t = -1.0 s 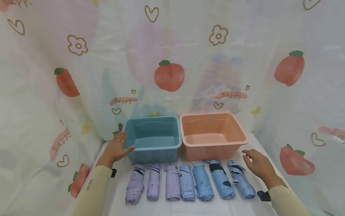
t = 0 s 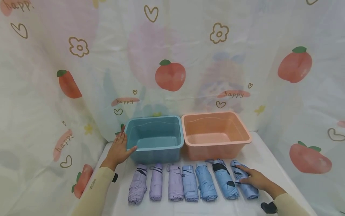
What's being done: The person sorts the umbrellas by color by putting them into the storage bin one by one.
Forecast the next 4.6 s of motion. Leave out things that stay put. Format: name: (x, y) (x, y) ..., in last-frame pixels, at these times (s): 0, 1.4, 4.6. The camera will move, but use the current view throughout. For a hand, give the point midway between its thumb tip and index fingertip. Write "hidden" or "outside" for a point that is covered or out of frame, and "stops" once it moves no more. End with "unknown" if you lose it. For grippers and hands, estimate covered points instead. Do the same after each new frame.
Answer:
periwinkle folded umbrella with dark pattern: (245, 180) (243, 134) (192, 140)
right hand: (242, 172) (241, 127) (207, 128)

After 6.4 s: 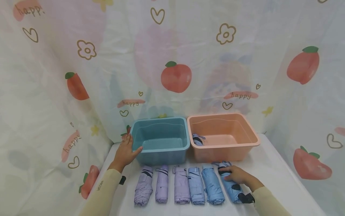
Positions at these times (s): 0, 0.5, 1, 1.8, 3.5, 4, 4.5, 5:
blue folded umbrella with black patches: (232, 183) (236, 178) (245, 167) (235, 126) hidden hidden (209, 140) (209, 140)
right hand: (227, 175) (233, 169) (240, 158) (231, 120) unknown

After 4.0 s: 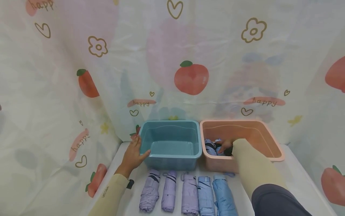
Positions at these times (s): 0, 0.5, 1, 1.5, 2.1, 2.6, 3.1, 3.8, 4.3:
plain sky-blue folded umbrella: (224, 197) (224, 197) (224, 197) (224, 197) (224, 197) (226, 200) (235, 200) (259, 184) (261, 145)

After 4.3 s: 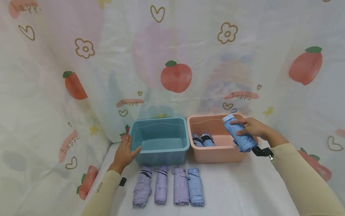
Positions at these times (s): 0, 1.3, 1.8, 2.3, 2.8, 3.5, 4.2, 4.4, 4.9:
plain sky-blue folded umbrella: (239, 133) (223, 139) (221, 140) stops
right hand: (237, 128) (228, 142) (226, 141) (222, 140) (224, 137) (236, 134) (219, 171) (212, 178) (199, 185)

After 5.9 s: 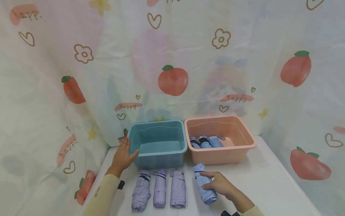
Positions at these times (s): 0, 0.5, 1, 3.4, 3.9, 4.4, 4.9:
pale blue folded umbrella with thin dark lines: (205, 184) (228, 171) (237, 141) hidden (229, 142) stops
right hand: (207, 179) (228, 164) (237, 136) unknown

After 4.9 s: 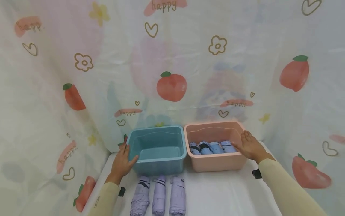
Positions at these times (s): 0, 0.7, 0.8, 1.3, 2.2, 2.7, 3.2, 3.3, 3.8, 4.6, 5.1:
lilac folded umbrella with black stripes: (141, 197) (141, 197) (141, 197) (141, 198) (137, 195) (135, 172) (144, 145) (146, 141) (160, 147) (166, 152) (169, 152)
left hand: (139, 150) (132, 168) (135, 173) (149, 190) (146, 190) (144, 170) (153, 143) (155, 140) (168, 148) (170, 153) (176, 155)

